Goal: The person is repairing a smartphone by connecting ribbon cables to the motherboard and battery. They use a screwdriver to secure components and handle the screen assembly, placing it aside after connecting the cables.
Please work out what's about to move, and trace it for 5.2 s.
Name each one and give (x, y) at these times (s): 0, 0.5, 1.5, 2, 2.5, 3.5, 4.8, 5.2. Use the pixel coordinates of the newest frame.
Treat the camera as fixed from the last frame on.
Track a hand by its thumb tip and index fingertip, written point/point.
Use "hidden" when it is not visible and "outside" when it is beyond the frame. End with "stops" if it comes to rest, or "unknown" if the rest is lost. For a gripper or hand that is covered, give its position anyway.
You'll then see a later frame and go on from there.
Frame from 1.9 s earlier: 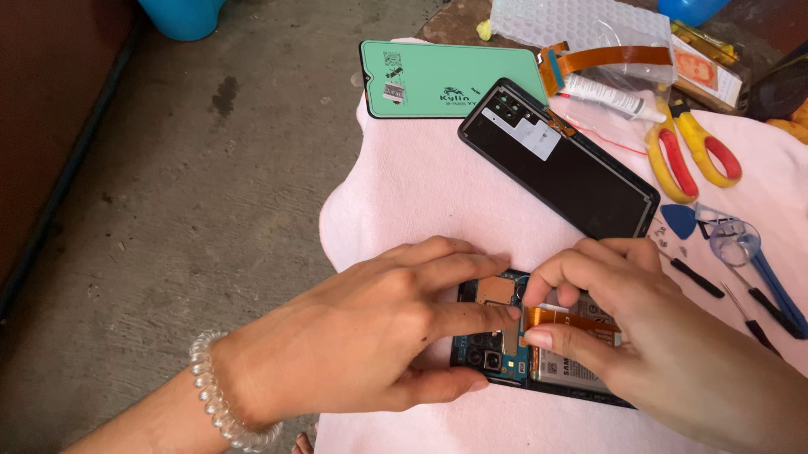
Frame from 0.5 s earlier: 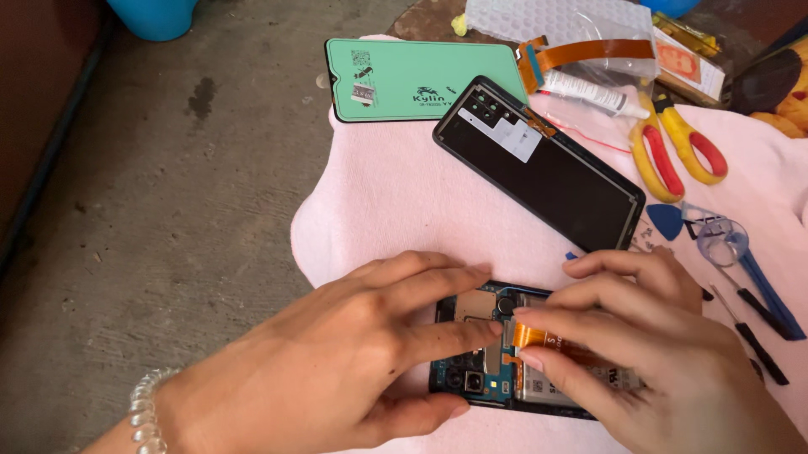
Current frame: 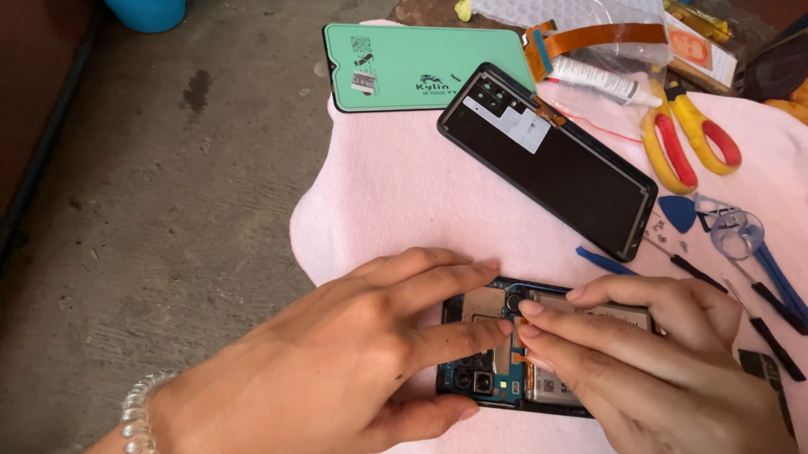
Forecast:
opened smartphone body with battery: (550, 348) (551, 348) (555, 348) (545, 351) (546, 350) (542, 346) (533, 345) (535, 349)
orange ribbon cable: hidden hidden (596, 374) (596, 388) (596, 392) (590, 387) hidden hidden
left hand: (462, 423)/(509, 339) (466, 419)/(505, 339) (456, 414)/(494, 341) (445, 402)/(493, 343) (446, 397)/(491, 341) (447, 398)/(492, 345) (452, 381)/(499, 342) (454, 387)/(495, 343)
right hand: (539, 371)/(531, 332) (543, 374)/(531, 334) (608, 365)/(594, 343) (608, 373)/(607, 355) (603, 375)/(611, 362) (605, 375)/(595, 358) (562, 386)/(539, 359) (548, 398)/(521, 368)

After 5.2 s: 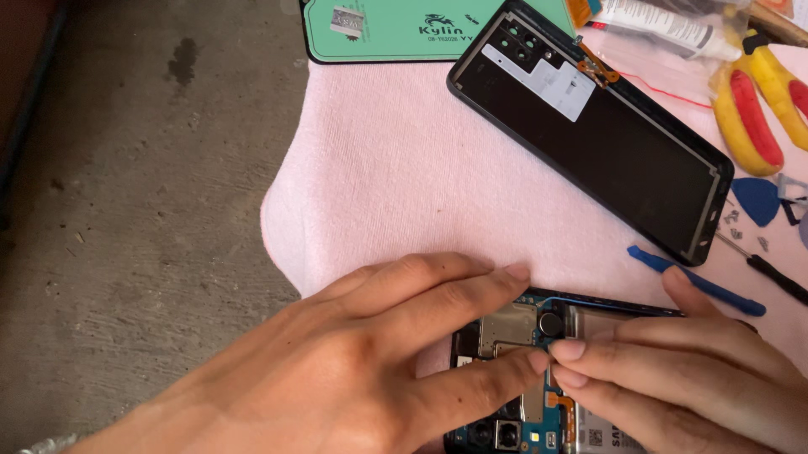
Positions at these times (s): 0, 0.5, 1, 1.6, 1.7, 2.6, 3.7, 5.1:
opened smartphone body with battery: (591, 381) (586, 381) (584, 379) (584, 377) (582, 377) (597, 385) (601, 377) (627, 393)
orange ribbon cable: hidden hidden hidden hidden hidden (610, 362) (576, 345) (724, 342)
left hand: (481, 426)/(536, 371) (478, 422)/(531, 365) (454, 444)/(528, 355) outside/(526, 355) (492, 440)/(527, 355) outside/(512, 360) outside/(521, 366) outside/(566, 255)
right hand: (589, 423)/(557, 388) (586, 415)/(566, 384) (567, 391)/(556, 374) (569, 406)/(547, 385) (567, 376)/(565, 343) (586, 390)/(581, 342) (609, 413)/(608, 359) (776, 346)/(743, 333)

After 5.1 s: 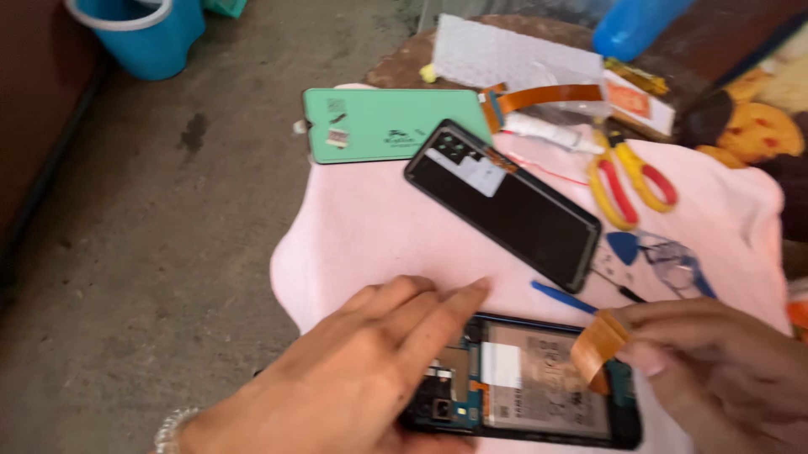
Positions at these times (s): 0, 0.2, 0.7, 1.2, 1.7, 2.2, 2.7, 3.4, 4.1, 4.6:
opened smartphone body with battery: (520, 378) (526, 377) (526, 380) (524, 381) (527, 385) (534, 387) (536, 389) (532, 379) (562, 377) (556, 371)
orange ribbon cable: (596, 347) (544, 373) (544, 373) (544, 373) (544, 373) (544, 373) (544, 373) (544, 373) (694, 359) hidden
left hand: outside/(479, 286) (452, 445)/(482, 298) (460, 448)/(472, 315) (448, 447)/(470, 313) outside/(474, 312) outside/(476, 315) outside/(480, 316) (471, 453)/(472, 317) outside/(543, 286) (476, 452)/(498, 300)
right hand: (646, 354)/(626, 346) (631, 392)/(627, 328) (647, 368)/(630, 332) (652, 406)/(615, 342) (657, 398)/(623, 341) (657, 368)/(624, 331) (643, 357)/(613, 326) outside/(613, 338) outside/(640, 306) (614, 421)/(636, 293)

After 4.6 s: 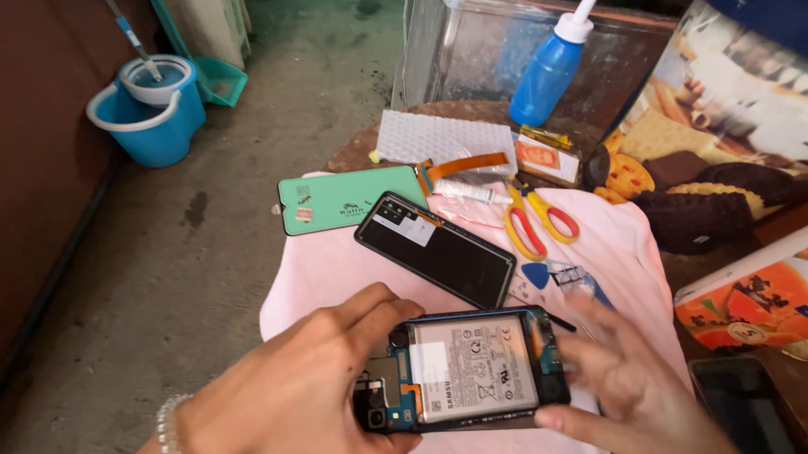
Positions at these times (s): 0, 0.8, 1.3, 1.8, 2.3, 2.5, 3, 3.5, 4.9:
opened smartphone body with battery: (461, 370) (438, 343) (441, 378) (457, 381) (447, 387) (448, 394) (449, 396) (456, 406) outside
replacement screen with green film: (350, 199) (350, 199) (350, 199) (350, 199) (350, 199) (350, 199) (342, 142) (417, 224) (451, 389)
cracked black screen: hidden (438, 406) (461, 288) (483, 180) (479, 208) stops
orange ribbon cable with blue tape strip: (467, 163) (467, 163) (467, 163) (467, 163) (467, 163) (467, 163) (492, 224) (516, 286) (629, 418)
left hand: (402, 437)/(419, 322) (393, 421)/(407, 285) (358, 445)/(386, 322) (404, 446)/(420, 343) (392, 445)/(412, 339) (383, 432)/(412, 347) (357, 419)/(406, 346) (352, 416)/(414, 357) outside
right hand: (550, 418)/(563, 307) (471, 433)/(464, 361) (547, 340)/(523, 308) (518, 161)/(515, 153) (417, 187)/(435, 154) (322, 236)/(311, 151) (302, 163)/(304, 77) (369, 238)/(352, 164) (400, 392)/(392, 327)

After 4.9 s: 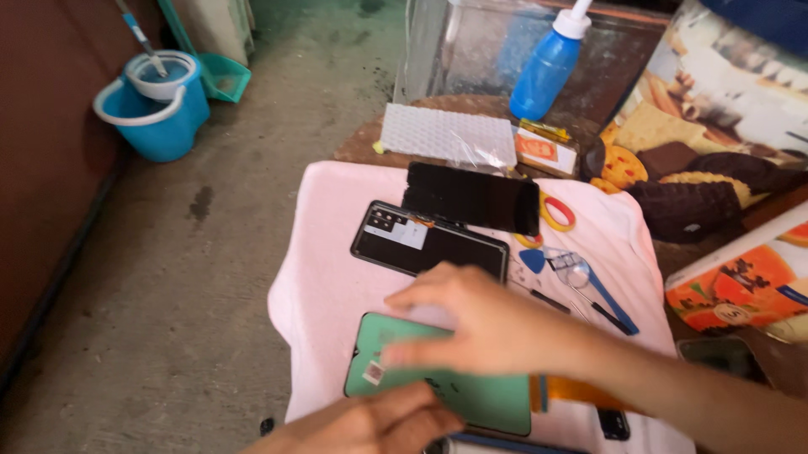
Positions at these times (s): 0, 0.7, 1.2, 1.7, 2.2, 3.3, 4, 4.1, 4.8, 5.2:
opened smartphone body with battery: (492, 448) (463, 426) (441, 412) (441, 397) (435, 402) (426, 403) stops
orange ribbon cable with blue tape strip: (583, 391) (583, 391) (583, 391) (610, 397) (595, 394) (613, 415) (628, 432) (625, 443) (482, 385) (462, 396)
left hand: (416, 452)/(454, 421) (380, 418)/(428, 388) (345, 399)/(409, 353) (349, 396)/(410, 339) (376, 400)/(401, 348) (377, 406)/(397, 349) stops
right hand: (394, 360)/(388, 302) (525, 296)/(520, 278) (581, 350)/(576, 331) (603, 453)/(585, 390) outside/(585, 402) outside/(604, 424) outside/(617, 428) (646, 445)/(608, 411) outside/(588, 383) outside

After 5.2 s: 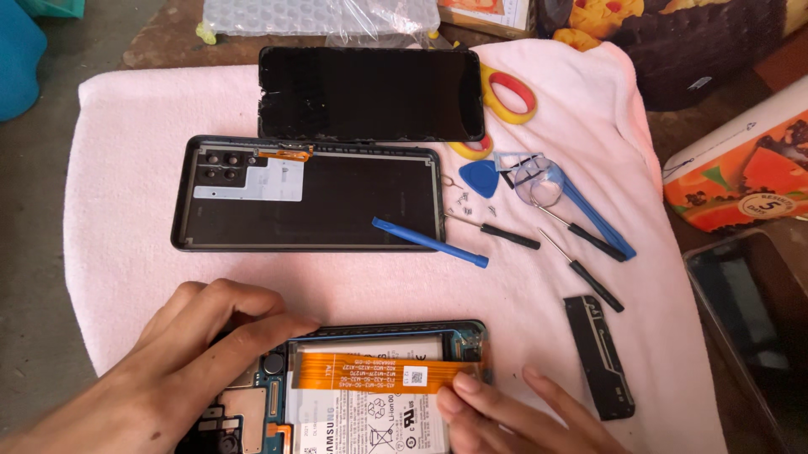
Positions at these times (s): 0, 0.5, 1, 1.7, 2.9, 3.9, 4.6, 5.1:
opened smartphone body with battery: (341, 396) (337, 393) (334, 399) (341, 395) (338, 386) (328, 380) (331, 394) (331, 394)
orange ribbon cable with blue tape strip: (383, 375) (380, 379) (386, 388) (420, 390) (407, 374) (413, 375) (376, 404) (376, 404)
left hand: (265, 416)/(286, 329) (266, 423)/(287, 330) (264, 420)/(286, 331) (250, 448)/(285, 329) (378, 426)/(400, 413) (371, 421)/(395, 385) (283, 243)/(259, 171) (286, 226)/(249, 127)
right hand: outside/(463, 432) outside/(445, 428) outside/(467, 440) outside/(507, 437) (520, 405)/(515, 373) (507, 393)/(515, 345) (531, 225)/(565, 175) (450, 90)/(476, 70)

